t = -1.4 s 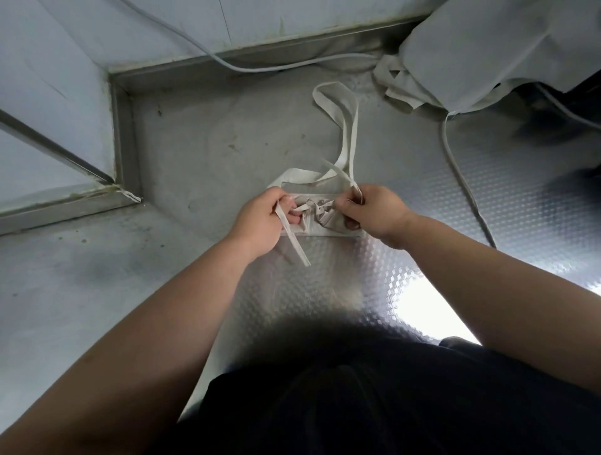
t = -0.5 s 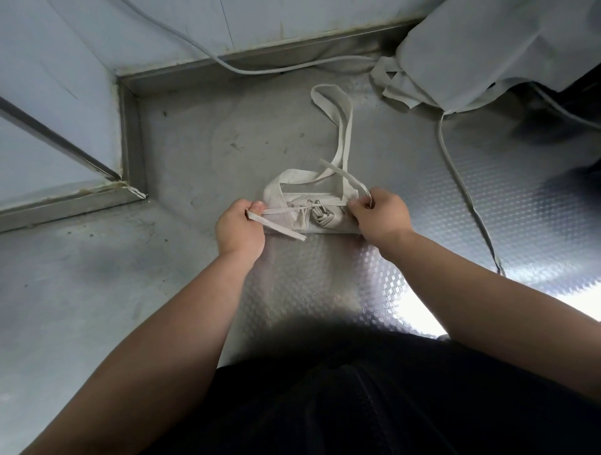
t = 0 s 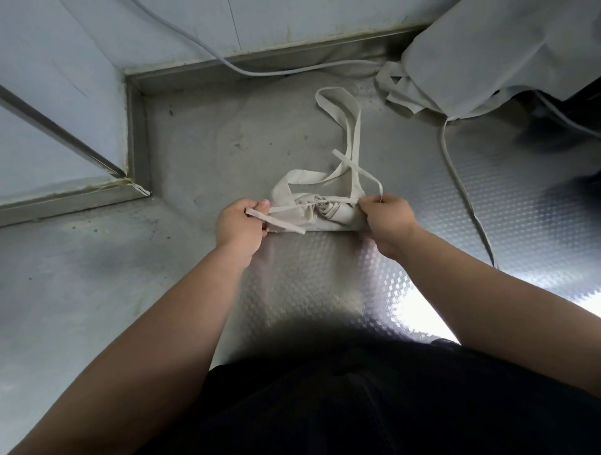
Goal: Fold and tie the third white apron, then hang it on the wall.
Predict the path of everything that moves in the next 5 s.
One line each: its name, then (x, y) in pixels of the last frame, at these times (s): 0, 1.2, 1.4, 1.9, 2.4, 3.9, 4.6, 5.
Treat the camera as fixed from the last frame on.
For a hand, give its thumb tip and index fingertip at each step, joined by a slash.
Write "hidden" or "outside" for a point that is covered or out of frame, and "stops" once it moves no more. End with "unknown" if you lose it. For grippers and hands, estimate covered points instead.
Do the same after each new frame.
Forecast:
white apron rolled into a bundle: (316, 212) (293, 189) (298, 195) (300, 202) (303, 204) (309, 226) stops
left hand: (263, 200)/(266, 212) (234, 178)/(247, 182) (263, 191)/(263, 196) (295, 205)/(250, 195) (288, 190)/(278, 208) (297, 209)/(295, 199) (305, 206)/(305, 199) (303, 203)/(304, 198)
right hand: (361, 201)/(363, 207) (329, 190)/(337, 187) (333, 185)/(346, 200) (319, 192)/(339, 204) (304, 189)/(314, 204) (302, 208)/(295, 213) (305, 214)/(290, 202) (312, 202)/(306, 204)

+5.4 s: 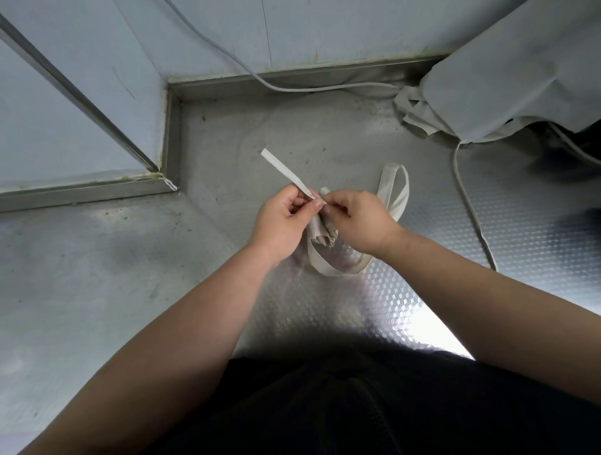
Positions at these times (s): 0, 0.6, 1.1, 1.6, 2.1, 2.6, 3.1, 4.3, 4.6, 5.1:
white apron rolled into a bundle: (323, 227) (322, 226) (323, 218) (327, 212) (325, 210) (324, 212) (335, 224) (336, 240) (333, 241) (329, 244)
left hand: (318, 202)/(320, 197) (316, 199)/(320, 198) (312, 192)/(315, 195) (304, 191)/(309, 192) (307, 194)/(313, 196) (291, 200)/(295, 202) (317, 199)/(325, 200) (319, 218)/(324, 214) (319, 212)/(324, 209) (312, 220)/(313, 216)
right hand: (324, 203)/(315, 211) (320, 208)/(318, 202) (339, 182)/(337, 196) (352, 178)/(343, 193) (338, 189)/(338, 213) (341, 201)/(340, 214) (347, 189)/(346, 206) (326, 202)/(329, 219) (333, 205)/(327, 217) (322, 225)/(328, 232)

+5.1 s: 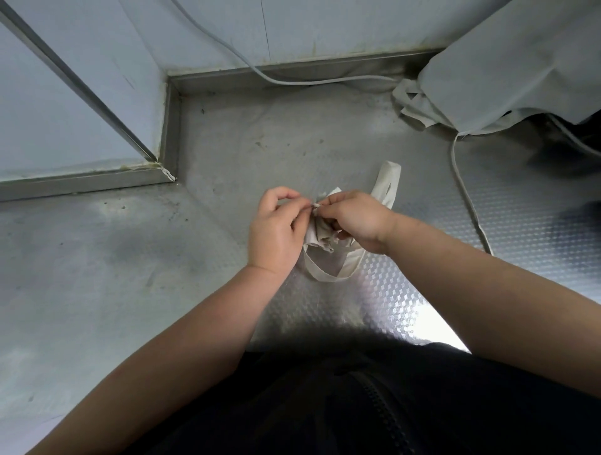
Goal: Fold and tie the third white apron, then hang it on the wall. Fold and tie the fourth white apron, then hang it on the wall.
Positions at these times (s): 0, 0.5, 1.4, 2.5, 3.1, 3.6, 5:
white apron rolled into a bundle: (324, 232) (324, 232) (309, 237) (219, 280) (175, 347) outside hidden
left hand: (307, 207)/(309, 204) (309, 209)/(307, 211) (307, 260)/(282, 203) (135, 253)/(138, 256) unknown
right hand: (317, 213)/(323, 218) (321, 210)/(316, 217) (306, 232)/(303, 229) (334, 201)/(321, 250) unknown

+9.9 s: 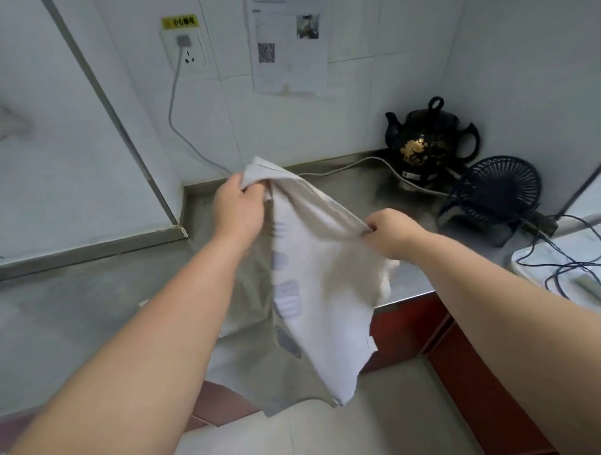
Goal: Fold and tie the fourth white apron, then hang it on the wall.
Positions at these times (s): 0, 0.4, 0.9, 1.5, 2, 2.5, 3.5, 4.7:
white apron with utensil print: (300, 286) (321, 335) (330, 405) (407, 452) (346, 388) (320, 368) (337, 337) (308, 235)
left hand: (261, 184)/(270, 188) (317, 289)/(300, 222) (279, 342)/(294, 338) (365, 319)/(376, 314) (316, 263)/(340, 274) (244, 276)/(253, 296) (240, 293)/(242, 304) (247, 134)/(255, 136)
right hand: (364, 236)/(365, 243) (359, 246)/(339, 244) (430, 252)/(401, 239) (385, 270)/(382, 270) (385, 283)/(396, 304) (368, 270)/(362, 272) (397, 233)/(402, 252) (331, 114)/(320, 112)

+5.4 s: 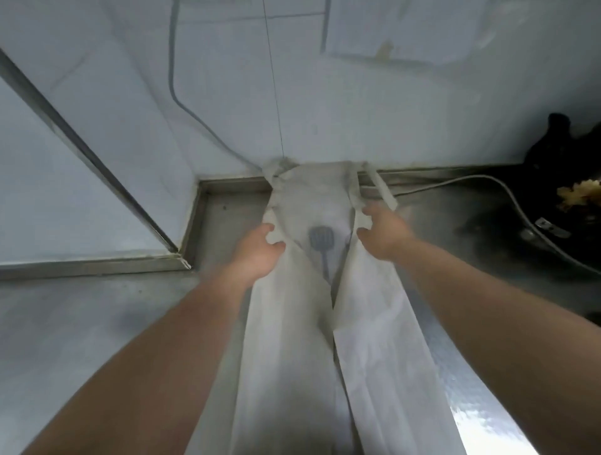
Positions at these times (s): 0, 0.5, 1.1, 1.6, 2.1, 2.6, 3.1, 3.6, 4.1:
white apron with utensil print: (329, 310) (328, 310) (302, 289) (310, 297) (320, 304) (333, 309) (327, 309) stops
left hand: (292, 241)/(275, 228) (272, 258)/(263, 257) (235, 248)/(236, 249) (232, 255)/(232, 250) (320, 271)/(321, 276) (354, 275)/(365, 266) (289, 253)/(285, 238) (329, 293)/(313, 267) (328, 291)/(317, 270)
right hand: (360, 228)/(364, 207) (313, 257)/(323, 256) (273, 248)/(277, 250) (304, 253)/(299, 245) (357, 252)/(365, 242) (355, 280)/(359, 260) (347, 279)/(360, 257) (371, 278)/(385, 259) (394, 281)/(400, 273)

